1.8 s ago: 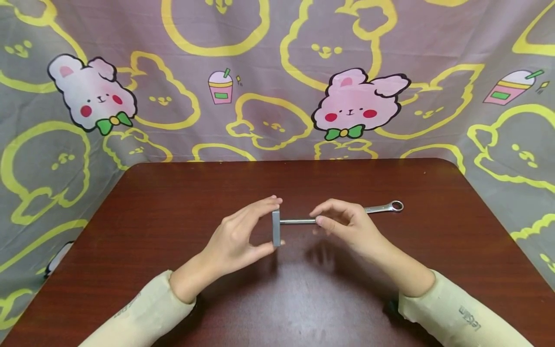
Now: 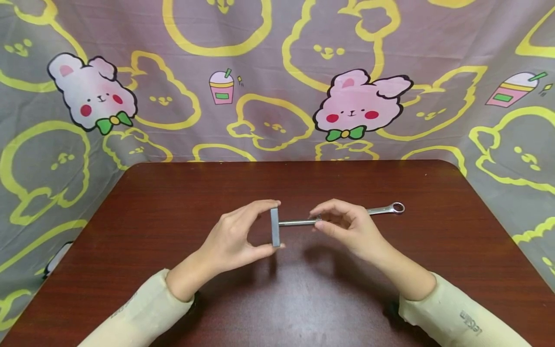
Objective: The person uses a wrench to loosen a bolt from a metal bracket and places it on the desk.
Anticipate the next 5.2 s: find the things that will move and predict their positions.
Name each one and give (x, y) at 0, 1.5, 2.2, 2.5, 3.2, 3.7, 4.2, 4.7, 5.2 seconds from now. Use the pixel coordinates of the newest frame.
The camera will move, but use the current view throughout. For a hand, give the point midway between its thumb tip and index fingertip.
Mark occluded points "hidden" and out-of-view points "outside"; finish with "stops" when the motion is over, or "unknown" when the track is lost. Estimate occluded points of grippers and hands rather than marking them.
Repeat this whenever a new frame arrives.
gray metal bracket with holes: (275, 227) (274, 225) (274, 227) (273, 226) (272, 224) (269, 221) (262, 216) (267, 208) (274, 208)
long silver hex bolt: (300, 223) (300, 221) (299, 223) (299, 222) (301, 223) (305, 217) (310, 204) (313, 196) (320, 193)
left hand: (280, 226) (279, 226) (278, 225) (278, 226) (278, 226) (273, 223) (265, 219) (270, 209) (276, 211)
right hand: (314, 221) (313, 222) (312, 221) (313, 221) (315, 222) (318, 216) (322, 205) (323, 195) (328, 192)

